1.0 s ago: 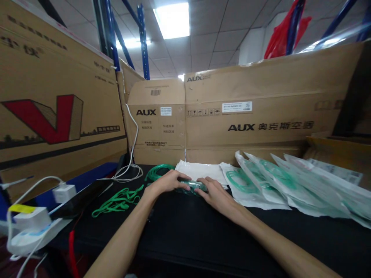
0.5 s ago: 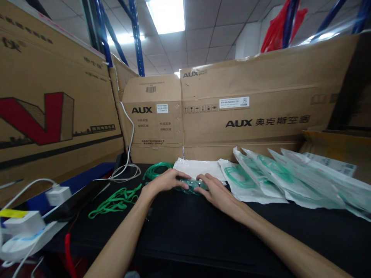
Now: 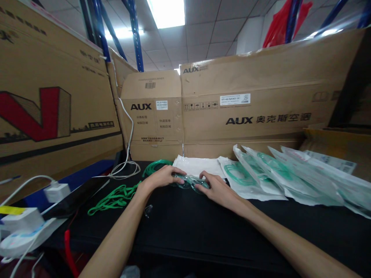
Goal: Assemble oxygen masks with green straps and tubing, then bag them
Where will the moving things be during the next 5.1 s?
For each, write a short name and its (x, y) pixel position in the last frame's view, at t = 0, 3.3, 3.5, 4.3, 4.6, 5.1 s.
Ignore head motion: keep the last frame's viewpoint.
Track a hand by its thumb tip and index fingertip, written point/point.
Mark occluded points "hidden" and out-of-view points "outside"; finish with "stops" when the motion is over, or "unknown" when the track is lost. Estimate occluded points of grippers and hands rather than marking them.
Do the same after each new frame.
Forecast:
clear green oxygen mask: (194, 182) (189, 204) (189, 204) (189, 210) (190, 211) (195, 213)
metal nose clip: hidden hidden hidden (157, 206) (165, 200) (185, 201)

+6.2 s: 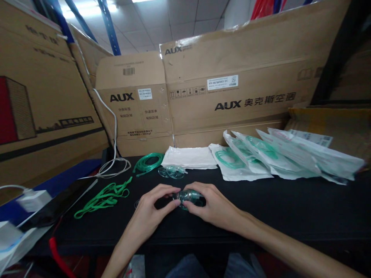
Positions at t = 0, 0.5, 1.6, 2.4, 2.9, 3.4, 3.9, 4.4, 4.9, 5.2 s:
clear green oxygen mask: (189, 198) (190, 198) (187, 193) (187, 194) (183, 197) (183, 194) (186, 192) (186, 192) (185, 194) (183, 195)
metal nose clip: (179, 197) (179, 198) (177, 187) (181, 184) (184, 188) (184, 187) (185, 189) (187, 187) (185, 188) (185, 189)
left hand: (178, 201)/(181, 193) (179, 202)/(180, 192) (176, 191)/(174, 189) (179, 186)/(181, 193) (180, 188)/(182, 185) (180, 189)/(181, 183) (182, 189)/(181, 182) (183, 191)/(180, 186) (181, 189)/(179, 188) (181, 189)/(178, 190)
right hand: (186, 204)/(182, 198) (185, 201)/(182, 195) (186, 203)/(182, 188) (187, 183)/(183, 184) (185, 194)/(181, 198) (184, 190)/(183, 195) (188, 190)/(183, 192) (190, 193)/(184, 188) (188, 195)/(183, 190) (187, 195)/(182, 201)

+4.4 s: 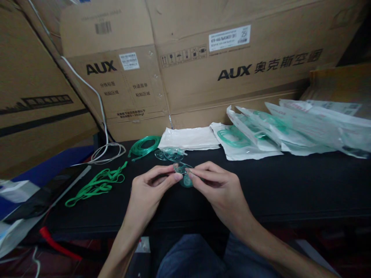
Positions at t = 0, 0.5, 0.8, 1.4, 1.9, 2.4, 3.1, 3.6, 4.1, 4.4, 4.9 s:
clear green oxygen mask: (184, 175) (183, 178) (181, 179) (187, 181) (194, 201) (180, 187) (176, 188) (175, 187) (176, 186) (178, 188) (178, 192)
metal nose clip: (185, 171) (183, 172) (183, 173) (185, 174) (191, 200) (181, 180) (175, 183) (176, 182) (176, 185) (176, 182) (178, 185)
left hand: (181, 175)/(178, 169) (179, 173)/(176, 172) (179, 172)/(175, 174) (172, 168)/(177, 171) (185, 186)/(188, 189) (173, 182)/(175, 179) (169, 184)/(170, 189) (168, 186)/(168, 185) (171, 186)/(172, 188) (170, 185)/(173, 186) (172, 189)/(175, 191)
right hand: (189, 177)/(182, 172) (187, 179)/(180, 174) (185, 180)/(180, 187) (191, 168)/(189, 178) (182, 177)/(184, 178) (186, 188)/(175, 176) (185, 194)/(174, 176) (187, 193)/(175, 178) (189, 190)/(179, 184) (187, 191)/(176, 183) (189, 194)/(177, 189)

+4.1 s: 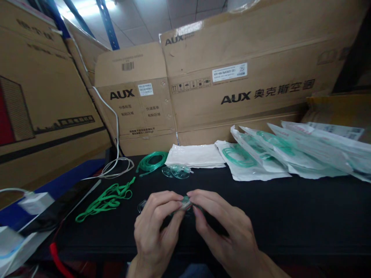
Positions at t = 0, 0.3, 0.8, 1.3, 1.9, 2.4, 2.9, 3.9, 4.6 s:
clear green oxygen mask: (186, 206) (187, 208) (187, 212) (189, 209) (183, 211) (184, 209) (186, 209) (186, 206) (193, 197)
metal nose clip: (185, 205) (186, 202) (188, 205) (185, 202) (181, 203) (183, 202) (184, 198) (189, 198) (202, 195)
left hand: (180, 206)/(183, 207) (180, 205)/(183, 206) (181, 208)/(185, 211) (180, 203)/(183, 199) (177, 204)/(178, 204) (177, 204)/(180, 205) (179, 202)/(179, 202) (185, 203)/(185, 200) (197, 208)/(192, 182)
right hand: (199, 211)/(190, 204) (196, 212)/(186, 203) (198, 215)/(188, 210) (194, 216)/(187, 199) (189, 219)/(182, 200) (193, 218)/(184, 198) (193, 218)/(187, 197) (196, 205)/(184, 198) (197, 208)/(189, 186)

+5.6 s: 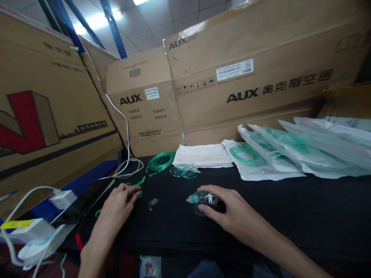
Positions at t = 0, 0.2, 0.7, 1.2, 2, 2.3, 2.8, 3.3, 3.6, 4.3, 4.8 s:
clear green oxygen mask: (203, 202) (203, 203) (203, 203) (219, 187) (218, 179) (218, 179) (219, 183) (218, 184) (219, 184) (218, 184) (215, 189)
metal nose clip: (210, 198) (211, 199) (210, 199) (232, 185) hidden hidden hidden hidden hidden hidden hidden
green elastic strap: hidden hidden (116, 156) (196, 219) (213, 230) (214, 230) (214, 232) (213, 240) (211, 247) stops
left hand: (139, 192)/(140, 190) (138, 189)/(138, 190) (98, 138)/(86, 131) (192, 172)/(188, 170) (202, 190)/(210, 180) (200, 187)/(207, 179) (202, 189)/(206, 184) (203, 190)/(209, 182) (201, 189)/(205, 184) (201, 189)/(206, 185) (204, 193)/(210, 184)
right hand: (200, 208)/(196, 194) (200, 208)/(196, 194) (200, 209)/(196, 194) (215, 185)/(212, 183) (217, 176)/(219, 174) (216, 176)/(214, 175) (213, 183)/(217, 179) (213, 183)/(218, 180) (213, 183)/(219, 180) (213, 184)/(218, 179) (211, 190)/(214, 186)

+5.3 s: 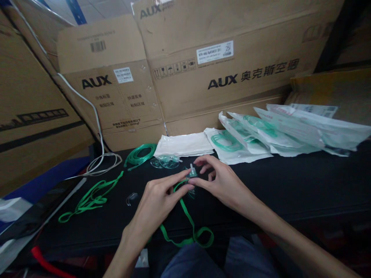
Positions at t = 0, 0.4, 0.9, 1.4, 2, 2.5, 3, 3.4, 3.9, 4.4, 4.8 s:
clear green oxygen mask: (191, 181) (192, 183) (190, 183) (187, 182) (189, 185) (195, 178) (195, 179) (195, 178) (195, 174) (191, 171) (187, 174)
green elastic strap: (194, 235) (192, 241) (193, 242) (191, 241) (186, 239) (183, 223) (183, 225) (182, 215) (185, 209) (190, 204) (186, 204)
left hand: (190, 189)/(191, 171) (189, 189)/(191, 173) (187, 185)/(189, 176) (182, 181)/(182, 175) (184, 181)/(185, 174) (155, 174)/(157, 177) (138, 251)/(146, 245) (135, 210)/(129, 221) (172, 170)/(170, 168) (172, 174)/(177, 165) (173, 176)/(176, 174)
right hand: (190, 181)/(193, 166) (191, 179)/(189, 182) (197, 173)/(194, 178) (206, 164)/(203, 167) (187, 202)/(180, 170) (191, 189)/(189, 162) (191, 189)/(189, 163) (190, 189)/(188, 161) (185, 198)/(188, 165) (192, 178)/(193, 172) (189, 185)/(191, 178)

